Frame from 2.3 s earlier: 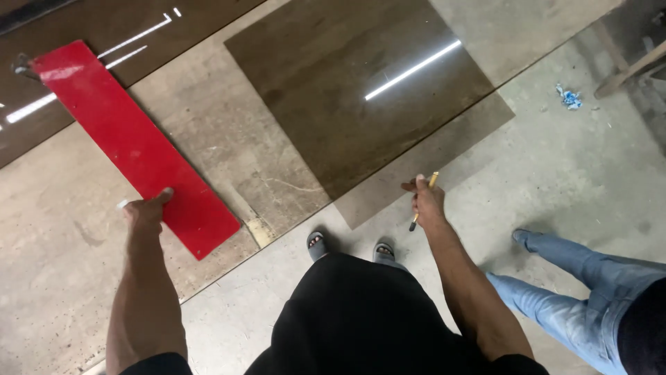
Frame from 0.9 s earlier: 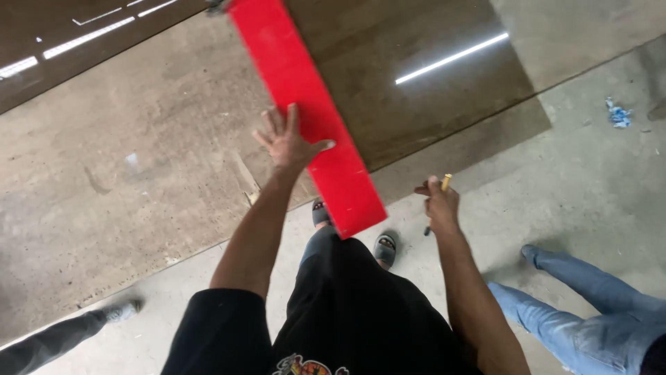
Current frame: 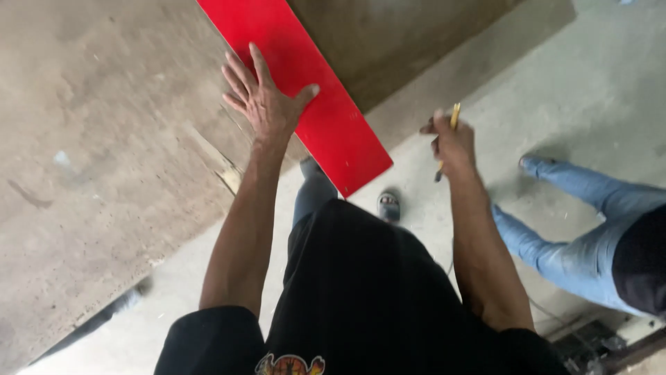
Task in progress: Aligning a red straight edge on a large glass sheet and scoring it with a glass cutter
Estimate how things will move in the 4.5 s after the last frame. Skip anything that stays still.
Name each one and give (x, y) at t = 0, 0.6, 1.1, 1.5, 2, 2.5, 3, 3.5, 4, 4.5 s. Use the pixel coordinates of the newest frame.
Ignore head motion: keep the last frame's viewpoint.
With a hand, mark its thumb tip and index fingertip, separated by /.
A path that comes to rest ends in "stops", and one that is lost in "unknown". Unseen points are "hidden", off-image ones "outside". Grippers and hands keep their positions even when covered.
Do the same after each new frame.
gold glass cutter: (448, 141) (540, 123) (464, 167) (447, 158) (505, 140) (501, 165) (570, 146) (442, 157) (361, 84) outside
left hand: (320, 89)/(250, 47) (413, 203)/(408, 182) (489, 111)/(494, 120) (486, 118)/(482, 127) (395, 112)/(422, 66) (353, 93)/(466, 46) (433, 116)/(449, 113) (382, 124)/(383, 125) (310, 79)/(317, 82) (313, 70)/(241, 11)
right hand: (438, 111)/(429, 124) (586, 86)/(550, 90) (455, 154)/(442, 164) (436, 166)/(431, 168) (476, 152)/(463, 146) (465, 174)/(448, 153) (537, 150)/(520, 124) (426, 152)/(403, 133) (342, 72)/(325, 71) outside

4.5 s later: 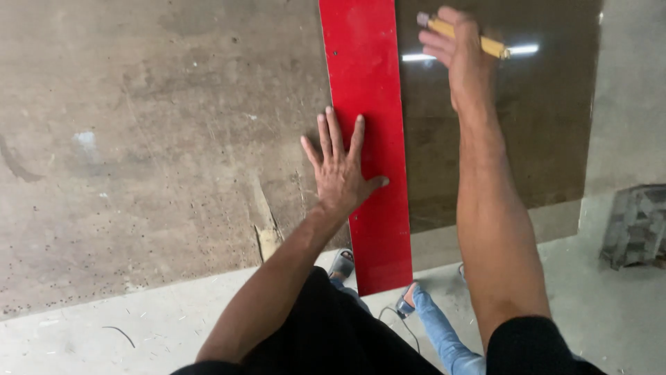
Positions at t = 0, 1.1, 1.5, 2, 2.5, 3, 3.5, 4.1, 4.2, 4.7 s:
red straight edge: (367, 120) (367, 120) (367, 120) (367, 120) (367, 120) (361, 171) (356, 165) (349, 173) (332, 169) (315, 180)
gold glass cutter: (464, 35) (440, 139) (433, 168) (437, 298) (410, 308) (412, 277) (411, 271) (411, 275) (411, 273) (418, 276)
tinted glass strip: hidden hidden hidden hidden hidden hidden hidden (384, 179) (370, 177) (353, 182)
right hand: (456, 18)/(438, 14) outside (427, 157)/(412, 149) (434, 291)/(423, 271) (399, 305)/(401, 311) (419, 270)/(411, 257) (429, 258)/(412, 262) (434, 262)/(410, 260) (433, 260)/(410, 257) (441, 263)/(419, 261)

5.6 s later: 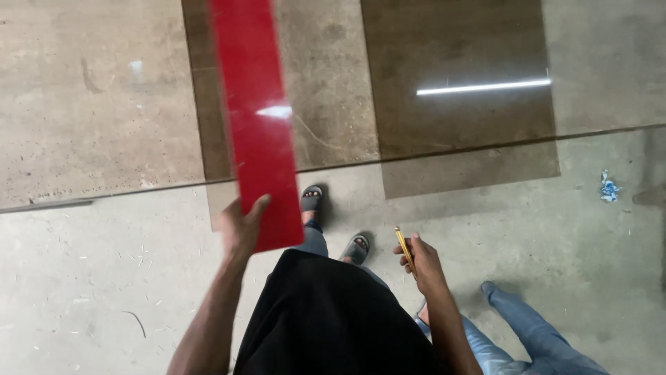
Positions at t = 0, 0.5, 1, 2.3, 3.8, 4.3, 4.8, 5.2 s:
red straight edge: (254, 104) (355, 82) (375, 99) (387, 118) (387, 118) (387, 118) (387, 118) (358, 124)
gold glass cutter: (406, 251) (452, 268) (474, 187) (448, 110) hidden (440, 133) (440, 248) (423, 201)
left hand: (276, 194)/(265, 205) (357, 155)/(331, 158) (395, 132)/(369, 74) (406, 105)/(408, 112) (391, 90)/(370, 30) (399, 93)/(370, 45) (401, 96)/(368, 70) (404, 160)/(381, 168)
right hand: (416, 232)/(400, 241) (457, 250)/(442, 260) (474, 166)/(459, 169) (435, 95)/(421, 97) outside (430, 120)/(429, 132) (426, 243)/(427, 251) (428, 199)/(421, 195)

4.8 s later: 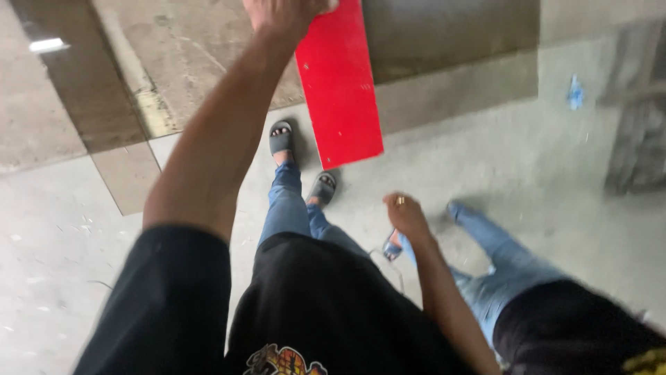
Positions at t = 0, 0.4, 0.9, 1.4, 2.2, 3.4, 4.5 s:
red straight edge: (333, 47) (303, 49) (304, 39) (312, 17) (128, 41) outside (360, 12)
gold glass cutter: (400, 201) (378, 153) (377, 146) (378, 149) (368, 159) (439, 220) (544, 160)
tinted glass strip: hidden hidden hidden (349, 18) (114, 53) (56, 55) (56, 55)
left hand: (339, 20)/outside (350, 113)/(324, 121) (352, 112)/(333, 122) (346, 115)/(329, 122) (168, 173)/(157, 177) (339, 46)/outside (462, 116)/(465, 105)
right hand: (384, 198)/(387, 204) (383, 151)/(376, 145) (400, 124)/(376, 128) (398, 124)/(378, 136) (392, 134)/(362, 143) (437, 202)/(428, 204) (544, 143)/(504, 118)

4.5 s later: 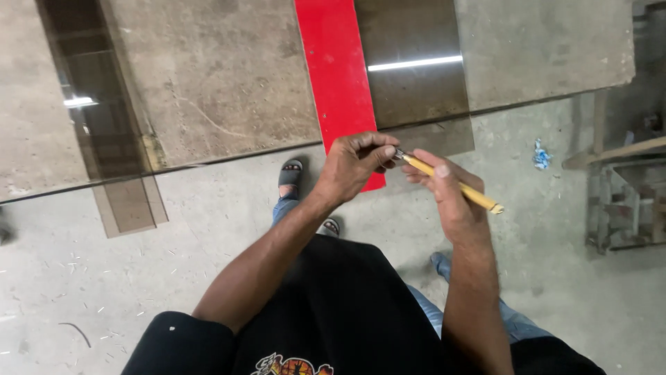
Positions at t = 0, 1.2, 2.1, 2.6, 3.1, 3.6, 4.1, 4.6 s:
red straight edge: (336, 71) (336, 71) (336, 71) (336, 71) (336, 71) (323, 101) (324, 92) (305, 94)
gold glass cutter: (448, 182) outside outside (398, 148) (393, 214) (382, 169) (380, 158) (374, 169)
left hand: (394, 151)/(397, 144) (349, 69)/outside (347, 68)/outside (352, 63)/(317, 18) unknown
right hand: (442, 167)/(419, 151) outside outside (393, 137)/(386, 134) (380, 217)/(383, 221) (385, 163)/(377, 156) (395, 137)/(387, 152) (392, 154)/(370, 160)

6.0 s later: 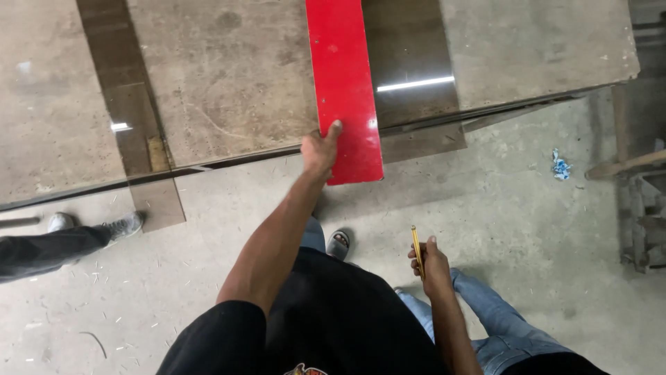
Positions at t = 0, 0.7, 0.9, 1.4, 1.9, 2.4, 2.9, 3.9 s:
red straight edge: (341, 68) (365, 80) (375, 81) stops
gold glass cutter: (418, 256) (447, 166) (467, 106) (464, 137) (443, 115) outside outside (413, 11)
left hand: (339, 121)/(330, 135) (387, 91)/(354, 39) (394, 81)/(381, 65) (417, 120)/(423, 119) (404, 99)/(408, 101) (386, 63)/(368, 5) (385, 58)/(366, 2) (386, 66)/(367, 3)
right hand: (434, 237)/(412, 246) (442, 150)/(427, 155) (481, 89)/(454, 93) (453, 117)/(430, 110) (433, 97)/(419, 95) outside outside outside/(392, 10)

